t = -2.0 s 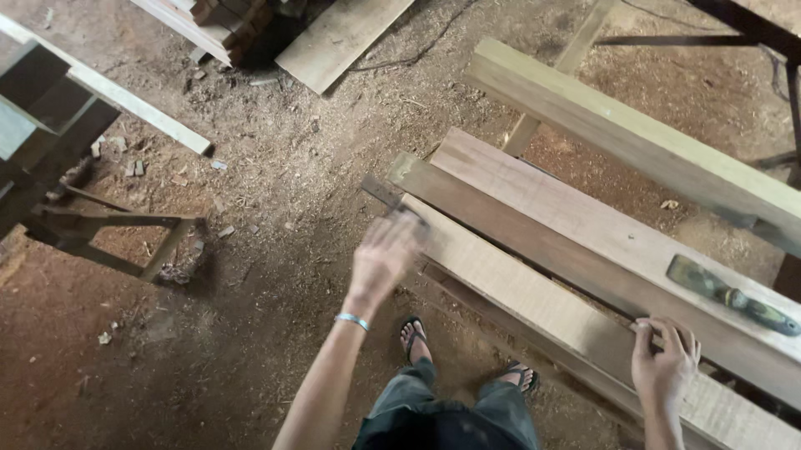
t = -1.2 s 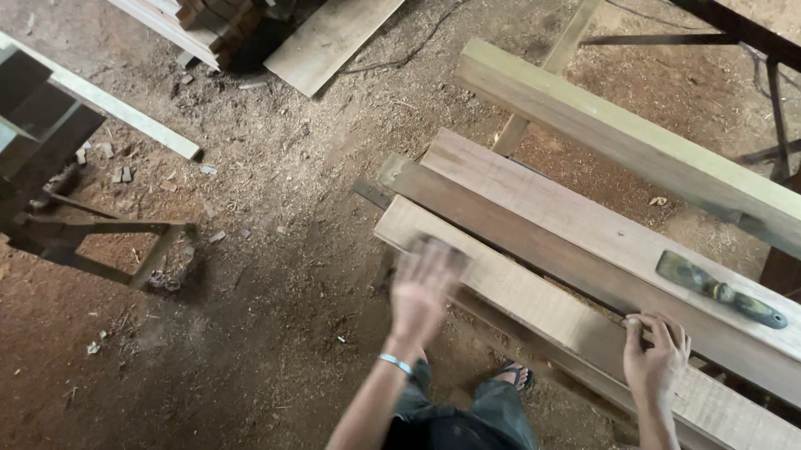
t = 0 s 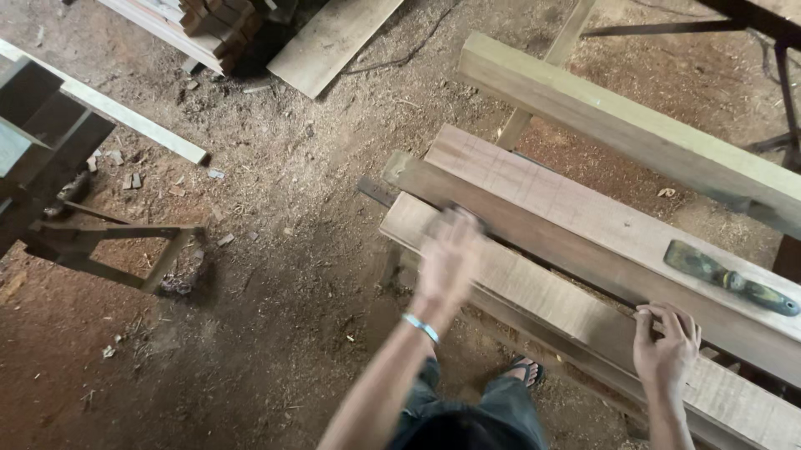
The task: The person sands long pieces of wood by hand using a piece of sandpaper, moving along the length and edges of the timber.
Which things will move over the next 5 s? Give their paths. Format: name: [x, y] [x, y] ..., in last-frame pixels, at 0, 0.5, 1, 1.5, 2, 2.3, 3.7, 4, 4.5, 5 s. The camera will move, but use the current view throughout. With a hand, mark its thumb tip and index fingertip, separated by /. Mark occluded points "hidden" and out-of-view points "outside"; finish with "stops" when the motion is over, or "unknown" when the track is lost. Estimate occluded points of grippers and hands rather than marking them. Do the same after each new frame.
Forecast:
dark sandpaper sheet: [456, 225] [387, 213] [437, 231] [466, 261] [500, 282] [402, 210] [487, 247] [432, 235] [475, 264] [487, 262]
left hand: [451, 223]/[462, 219] [414, 225]/[404, 206] [453, 249]/[450, 230] [465, 284]/[472, 271] [513, 305]/[521, 285] [432, 227]/[420, 205] [498, 259]/[496, 235] [443, 252]/[446, 240] [478, 290]/[483, 270] [501, 277]/[502, 257]

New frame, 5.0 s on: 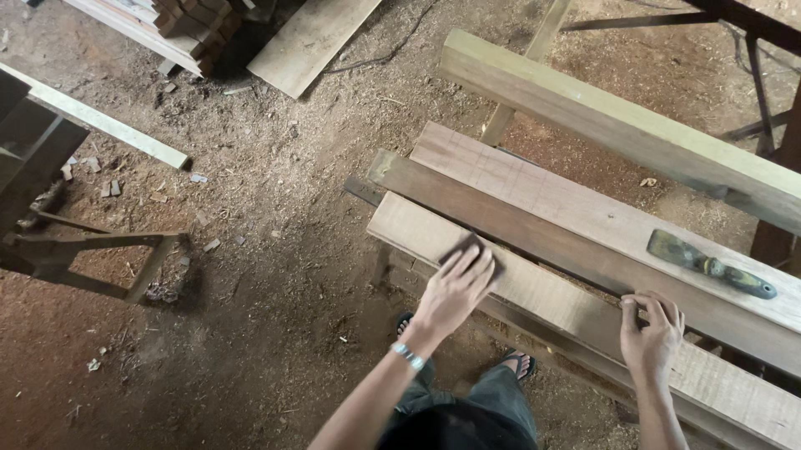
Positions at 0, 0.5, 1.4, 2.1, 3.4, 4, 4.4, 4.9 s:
dark sandpaper sheet: [472, 259] [454, 226] [404, 238] [383, 213] [436, 211] [405, 203] [423, 248] [404, 237]
left hand: [486, 273]/[486, 253] [470, 244]/[465, 223] [416, 264]/[420, 245] [406, 226]/[397, 205] [450, 232]/[443, 214] [432, 219]/[421, 204] [435, 272]/[434, 251] [421, 263]/[420, 235]

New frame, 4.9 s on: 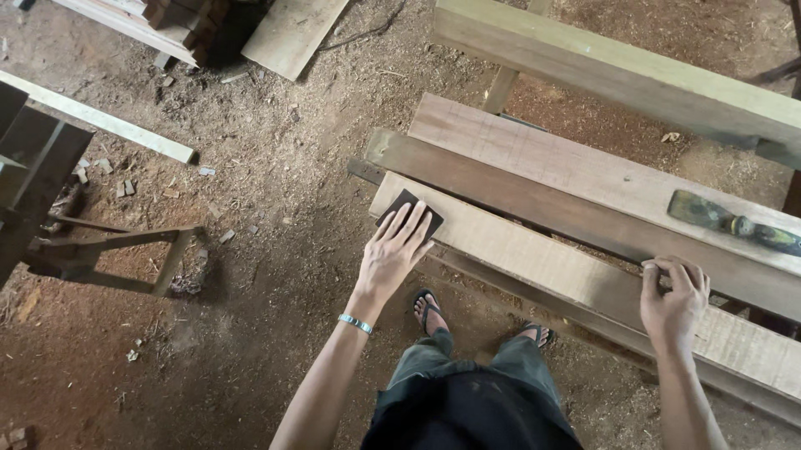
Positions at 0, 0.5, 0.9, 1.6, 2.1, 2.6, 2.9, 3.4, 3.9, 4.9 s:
dark sandpaper sheet: [411, 217] [435, 215] [612, 300] outside outside outside outside outside outside [734, 354]
long pale wooden plank: [598, 286] [598, 286] [598, 286] [598, 286] [605, 292] [609, 291] [611, 285] [606, 305] [591, 286] [572, 296]
left hand: [430, 243]/[428, 214] [430, 217]/[429, 195] [608, 284]/[606, 267] [651, 325]/[666, 272] [718, 344]/[763, 312] [713, 347]/[763, 317] [709, 345]/[752, 308] [735, 367]/[746, 327] [698, 333]/[738, 296] [581, 283]/[598, 243]
right hand: [652, 269]/[651, 270] [628, 268]/[635, 258] [605, 296]/[602, 272] outside outside outside outside outside outside [726, 353]/[727, 357]

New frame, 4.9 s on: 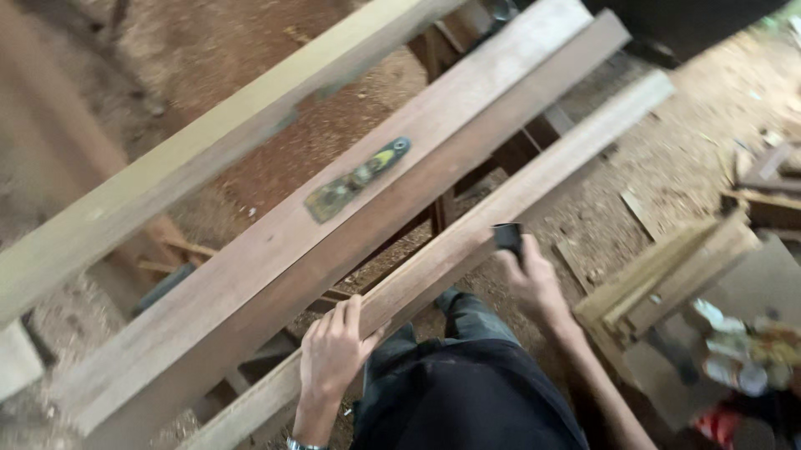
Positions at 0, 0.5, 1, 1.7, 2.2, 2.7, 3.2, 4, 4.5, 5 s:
dark sandpaper sheet: [507, 239] [559, 176] [565, 192] [546, 183] [543, 169] [452, 258] [511, 207] [435, 269] [443, 246] [463, 230]
long pale wooden plank: [423, 270] [434, 252] [438, 263] [418, 286] [421, 282] [417, 287] [423, 282] [418, 285] stops
left hand: [381, 329]/[355, 294] [379, 319]/[352, 295] [386, 325]/[360, 295] [398, 328]/[363, 299] [396, 328]/[361, 298] [397, 337]/[363, 297] [398, 330]/[364, 297] [396, 333]/[364, 294] stops
right hand: [501, 248]/[509, 241] [553, 185]/[549, 198] [565, 192]/[575, 167] [534, 211]/[552, 183] [548, 189]/[555, 178] [494, 278]/[450, 249] [547, 232]/[506, 199] [465, 282]/[438, 261] [472, 249]/[456, 237] [477, 223]/[468, 227]

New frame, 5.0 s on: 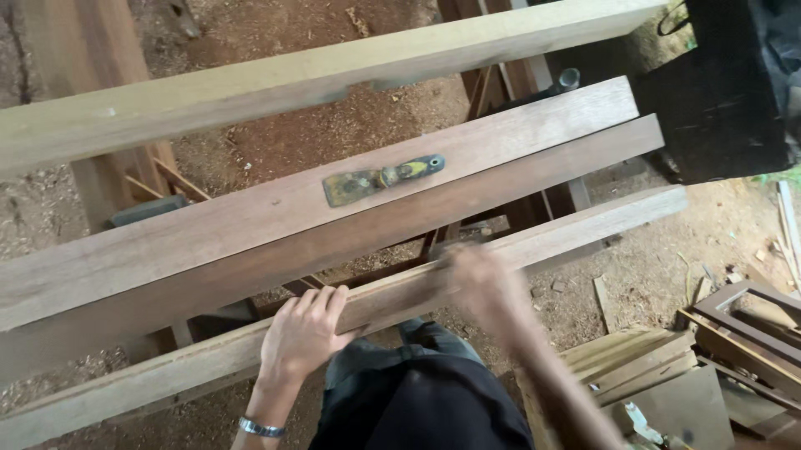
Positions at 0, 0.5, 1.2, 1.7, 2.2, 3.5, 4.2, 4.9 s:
dark sandpaper sheet: [456, 259] [552, 232] [398, 269] [402, 271] [618, 195] [554, 232] [612, 204] [578, 222]
long pale wooden plank: [380, 299] [363, 301] [363, 291] [400, 287] [439, 272] [471, 266] stops
left hand: [354, 334]/[341, 283] [361, 329]/[339, 284] [364, 313]/[342, 277] [371, 322]/[353, 279] [450, 288]/[423, 241] [456, 285]/[427, 263] [456, 285]/[423, 265] [462, 284]/[429, 265]
right hand: [472, 257]/[460, 258] [545, 247]/[538, 236] [384, 298]/[417, 265] [395, 305]/[384, 264] [591, 202]/[580, 202] [567, 243]/[552, 226] [604, 220]/[583, 206] [579, 244]/[562, 217]

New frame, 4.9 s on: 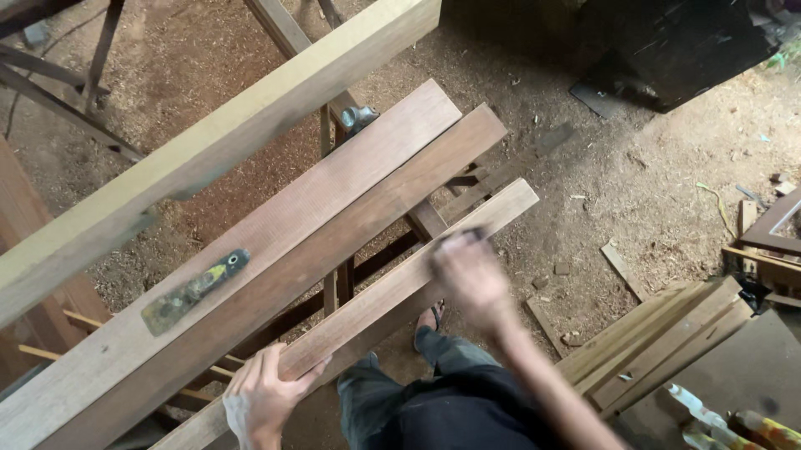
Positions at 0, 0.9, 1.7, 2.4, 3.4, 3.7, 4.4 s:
dark sandpaper sheet: [459, 247] [511, 186] [426, 261] [527, 188] [516, 190] [451, 232] [528, 181]
right hand: [467, 271]/[439, 248] [495, 200]/[485, 192] [436, 276]/[434, 276] [512, 205]/[493, 193] [510, 214]/[501, 198] [459, 241]/[438, 229] [510, 198]/[496, 191]

